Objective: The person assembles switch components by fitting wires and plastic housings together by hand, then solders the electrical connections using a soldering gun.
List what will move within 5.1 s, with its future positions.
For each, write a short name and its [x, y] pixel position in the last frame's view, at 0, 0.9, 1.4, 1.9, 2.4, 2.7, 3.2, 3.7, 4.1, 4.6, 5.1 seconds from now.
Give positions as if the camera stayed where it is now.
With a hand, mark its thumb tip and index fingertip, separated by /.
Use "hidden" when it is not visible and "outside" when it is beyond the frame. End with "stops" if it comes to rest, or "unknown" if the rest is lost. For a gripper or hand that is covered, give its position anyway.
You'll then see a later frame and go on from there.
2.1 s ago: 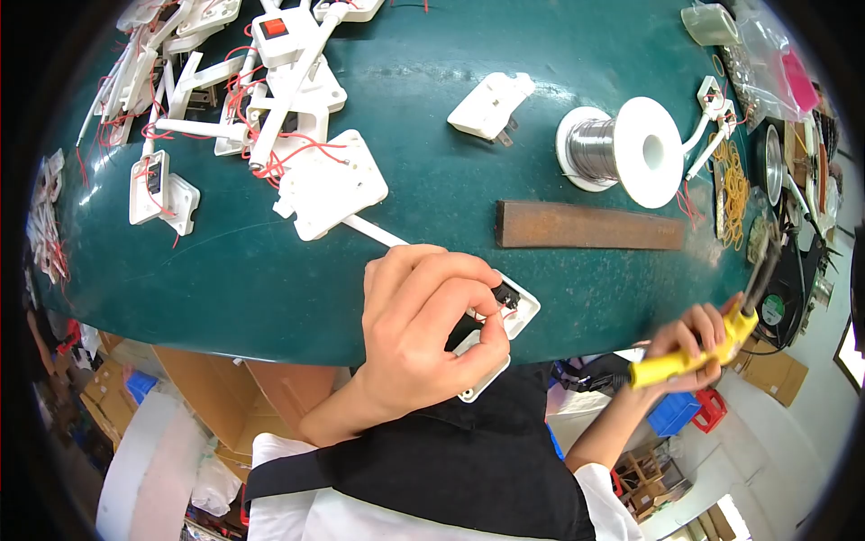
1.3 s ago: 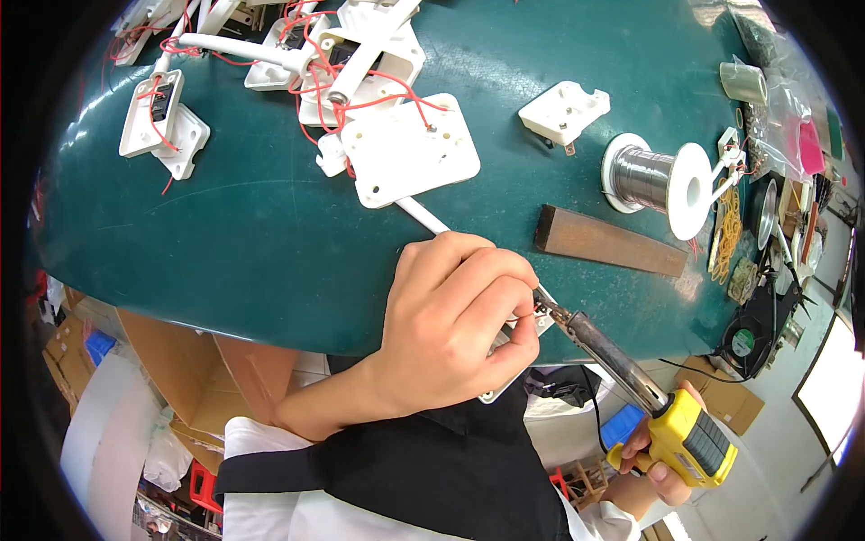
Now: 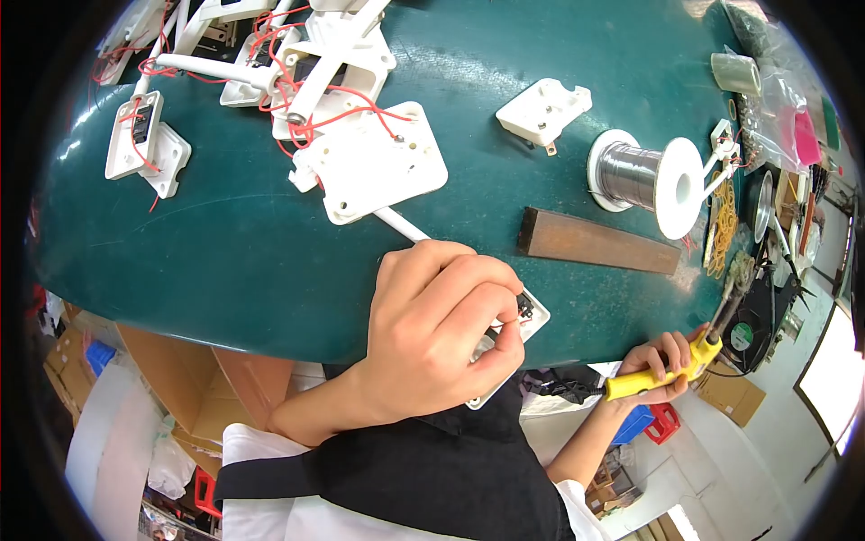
yellow soldering gun: [703, 349] [700, 351] [698, 369] [722, 366] [723, 365] [723, 365] [724, 364] [721, 376] [719, 371] [702, 387] [701, 393]
white switch assembly with stem and red wires: [514, 311] [522, 310] [529, 331] [539, 454] hidden hidden hidden hidden hidden hidden hidden
white switch assembly with stem and red wires: hidden hidden hidden hidden hidden hidden hidden hidden [720, 375] [580, 327] [556, 313]
left hand: [489, 317]/[497, 316] [498, 320]/[502, 318] [450, 281]/[492, 267] outside unknown
right hand: [685, 382]/[705, 323] [684, 380]/[706, 323] [689, 390]/[709, 333] [708, 387]/[726, 347] unknown

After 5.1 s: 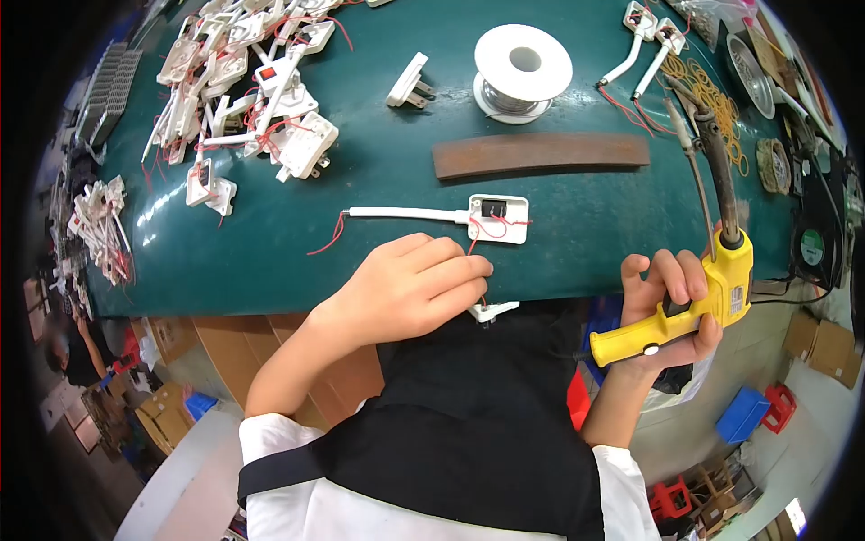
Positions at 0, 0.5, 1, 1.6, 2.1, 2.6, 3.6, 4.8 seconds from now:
yellow soldering gun: [723, 275] [710, 288] [705, 289] [712, 293] [719, 292] [725, 304] [730, 305] [667, 313]
white switch assembly with stem and red wires: [487, 220] [473, 206] [466, 200] [462, 204] [463, 208] [471, 205] [481, 204] [474, 208]
left hand: [464, 290]/[472, 282] [442, 270]/[457, 262] [456, 288]/[441, 222] [429, 284]/[415, 214] [428, 266]/[419, 233] [485, 233]/[476, 188] [481, 205]/[482, 179] [474, 260]/[477, 248]
right hand: [717, 327]/[724, 243] [699, 344]/[704, 247] [691, 344]/[698, 257] [698, 349]/[712, 262] [704, 350]/[717, 260] [702, 362]/[721, 268] [707, 360]/[725, 274] [624, 377]/[672, 260]

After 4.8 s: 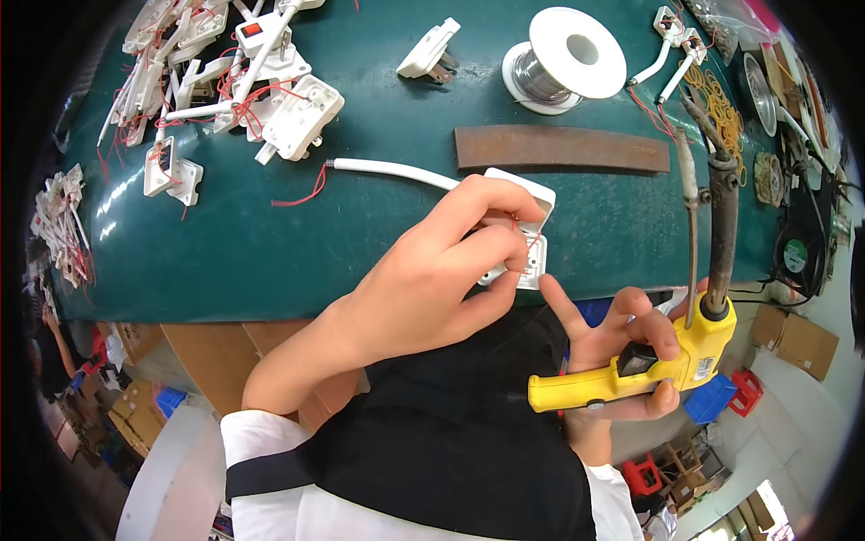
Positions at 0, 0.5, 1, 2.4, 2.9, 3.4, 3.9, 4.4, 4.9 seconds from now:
yellow soldering gun: [703, 335] [745, 393] [745, 380] [734, 329] [752, 328] [737, 320] [803, 328] [766, 301] [743, 258]
white switch assembly with stem and red wires: [511, 210] [513, 206] [513, 199] [478, 181] [477, 180] [477, 180] [478, 180] [498, 181] [514, 189]
left hand: [506, 268]/[516, 258] [495, 252]/[499, 247] [498, 244]/[492, 242] [487, 246]/[490, 243] [488, 245]/[492, 241] [487, 244]/[493, 242] [487, 243]/[487, 243] [506, 240]/[490, 236] [508, 244]/[506, 231]
right hand: [662, 395]/[707, 284] [728, 456]/[770, 315] [723, 458]/[755, 310] [722, 385]/[731, 268] [744, 401]/[746, 267] [719, 385]/[730, 265] [791, 398]/[787, 250] [759, 335]/[761, 257] [737, 288]/[751, 226]

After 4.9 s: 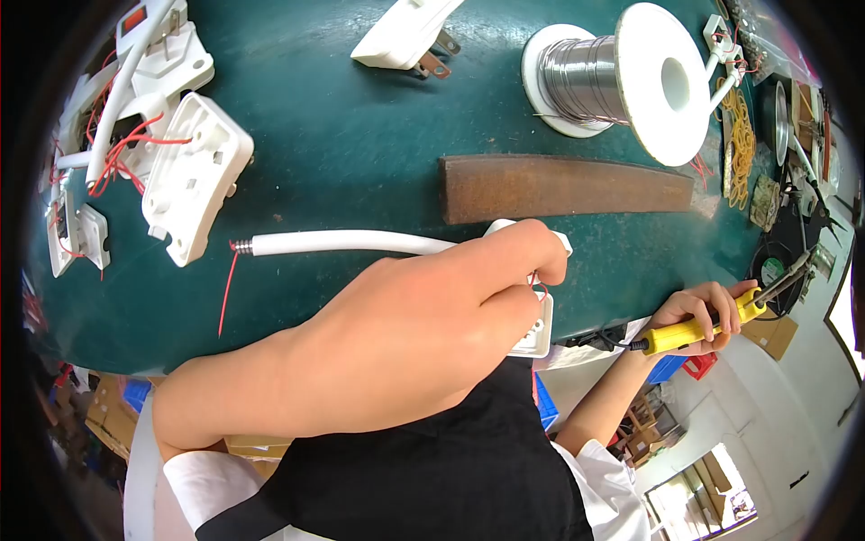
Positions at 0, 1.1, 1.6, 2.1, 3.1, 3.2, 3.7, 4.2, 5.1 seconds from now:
yellow soldering gun: [737, 310] [744, 324] [749, 319] [753, 314] [740, 326] [741, 324] [738, 324] [739, 326] [760, 417]
white switch assembly with stem and red wires: [520, 250] [539, 322] hidden hidden hidden hidden hidden hidden hidden
white switch assembly with stem and red wires: hidden hidden hidden hidden hidden hidden [494, 360] [632, 449] [456, 354]
left hand: [506, 326]/[507, 315] [355, 296]/[384, 291] unknown

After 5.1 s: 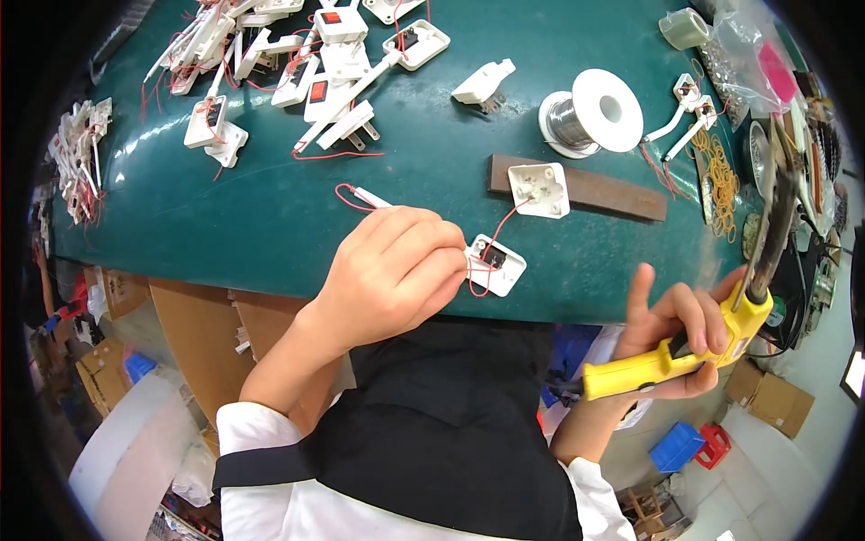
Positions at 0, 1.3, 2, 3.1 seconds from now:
yellow soldering gun: [737, 322] [692, 299] [728, 321] [777, 197]
white switch assembly with stem and red wires: [487, 262] [493, 230] [530, 157] [666, 104]
left hand: [450, 267]/[457, 260] [497, 240]/[501, 229] [507, 157]/[522, 147] [622, 82]/[633, 80]
right hand: [709, 376]/[737, 259] [667, 348]/[702, 245] [704, 369]/[726, 302] [770, 238]/[776, 163]

